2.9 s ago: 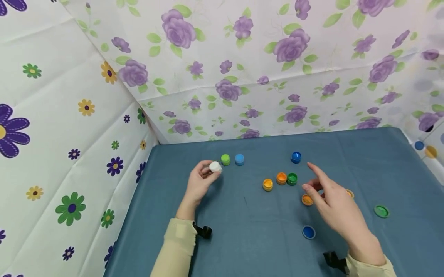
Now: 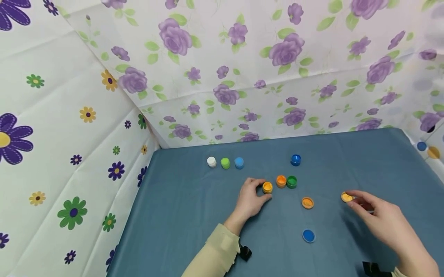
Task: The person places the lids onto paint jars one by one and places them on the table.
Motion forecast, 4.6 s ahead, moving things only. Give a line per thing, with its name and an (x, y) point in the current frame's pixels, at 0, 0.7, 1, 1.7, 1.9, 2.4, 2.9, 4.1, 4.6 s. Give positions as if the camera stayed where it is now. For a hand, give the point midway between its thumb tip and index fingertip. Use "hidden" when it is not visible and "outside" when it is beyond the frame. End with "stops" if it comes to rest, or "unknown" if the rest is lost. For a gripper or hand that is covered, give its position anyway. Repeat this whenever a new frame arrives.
yellow paint jar: (267, 188) (251, 183) (248, 185) (251, 188) (252, 190) (257, 194) (259, 197) (261, 200) (260, 204)
yellow jar lid: (347, 197) (347, 197) (347, 197) (307, 187) (285, 193) (270, 193) (265, 195) (268, 200) (272, 203)
left hand: (265, 186) (251, 180) (245, 183) (246, 187) (247, 189) (252, 193) (254, 195) (258, 197) (262, 203)
right hand: (341, 195) (341, 193) (336, 196) (297, 185) (279, 192) (263, 192) (261, 195) (262, 200) (267, 206)

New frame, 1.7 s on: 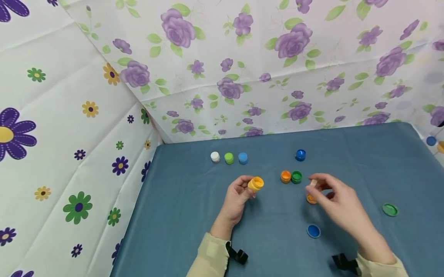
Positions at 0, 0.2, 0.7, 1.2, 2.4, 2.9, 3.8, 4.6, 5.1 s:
yellow paint jar: (256, 184) (257, 186) (262, 190) (263, 193) (266, 196) (266, 200) (263, 197) stops
yellow jar lid: (314, 183) (291, 190) (275, 190) (270, 191) (273, 196) (277, 199) (271, 197) stops
left hand: (250, 183) (251, 185) (257, 189) (259, 191) (263, 193) (266, 199) (260, 193) (261, 189) (261, 193)
right hand: (302, 181) (284, 188) (268, 187) (266, 191) (267, 196) (271, 202) (265, 195) stops

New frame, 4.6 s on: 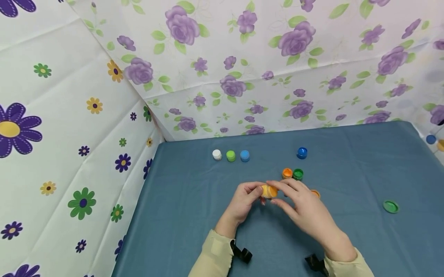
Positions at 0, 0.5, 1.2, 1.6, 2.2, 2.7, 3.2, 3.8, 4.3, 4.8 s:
yellow paint jar: (266, 191) (266, 193) (267, 192) (266, 190) (262, 155) (258, 155) stops
yellow jar lid: (273, 191) (274, 193) (273, 191) (265, 185) (262, 153) stops
left hand: (263, 187) (263, 190) (266, 193) (266, 188) (260, 154) (256, 154) (256, 152) (282, 172) (285, 173) (275, 174)
right hand: (267, 191) (267, 194) (265, 190) (274, 182) (294, 180) (300, 182) (304, 180) (332, 182) (324, 187) (312, 189)

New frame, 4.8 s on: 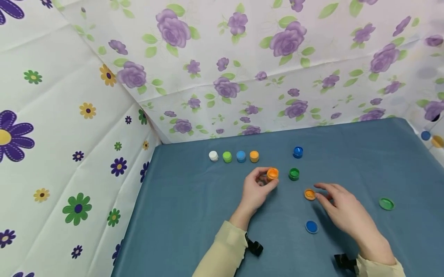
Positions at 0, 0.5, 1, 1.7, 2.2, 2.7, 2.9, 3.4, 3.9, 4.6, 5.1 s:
orange paint jar: (273, 175) (247, 175) (245, 176) (254, 179) (260, 183) (266, 186) (265, 187) (265, 189) (264, 189) (265, 191) (268, 194)
orange jar lid: (310, 195) (309, 195) (309, 194) (305, 183) (290, 184) (278, 186) (275, 186) (274, 189) (273, 188) (273, 190) (277, 194)
left hand: (271, 174) (244, 171) (242, 173) (250, 174) (256, 179) (262, 183) (263, 185) (262, 187) (263, 188) (263, 188) (267, 195)
right hand: (307, 188) (295, 192) (297, 192) (295, 179) (281, 181) (272, 183) (271, 185) (269, 189) (267, 189) (271, 187) (270, 199)

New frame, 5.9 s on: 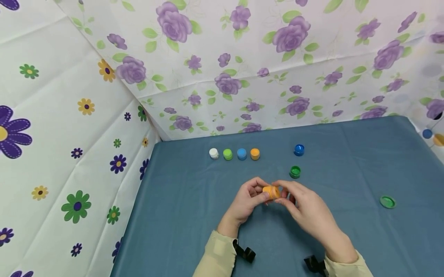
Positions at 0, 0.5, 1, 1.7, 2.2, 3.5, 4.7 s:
orange paint jar: (268, 192) (271, 200) (274, 200) (273, 202) (263, 188) (209, 164) (211, 166)
orange jar lid: (276, 192) hidden hidden (282, 198) (263, 184) (209, 162) (210, 163)
left hand: (267, 190) (271, 200) (272, 203) (272, 201) (262, 185) (209, 162) (238, 149)
right hand: (270, 191) (275, 200) (275, 199) (275, 200) (280, 194) (296, 195) (311, 208)

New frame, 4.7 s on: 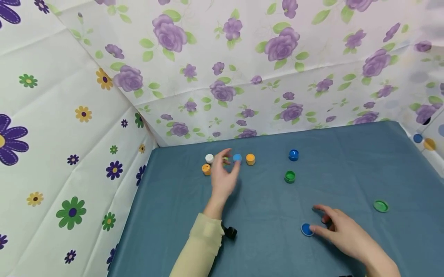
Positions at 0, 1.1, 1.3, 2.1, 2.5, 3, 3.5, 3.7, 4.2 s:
dark blue paint jar: (293, 155) (294, 155) (293, 155) (260, 170) (248, 181) (260, 190) (266, 196) (266, 197) (264, 199)
dark blue jar lid: (307, 229) (307, 229) (307, 229) (311, 227) (302, 214) (284, 201) (277, 196) (274, 197) (272, 200)
left hand: (233, 154) (291, 154) (290, 155) (259, 169) (247, 181) (259, 190) (265, 195) (265, 195) (263, 198)
right hand: (305, 213) (300, 226) (299, 226) (301, 225) (293, 212) (277, 200) (269, 195) (268, 194) (266, 197)

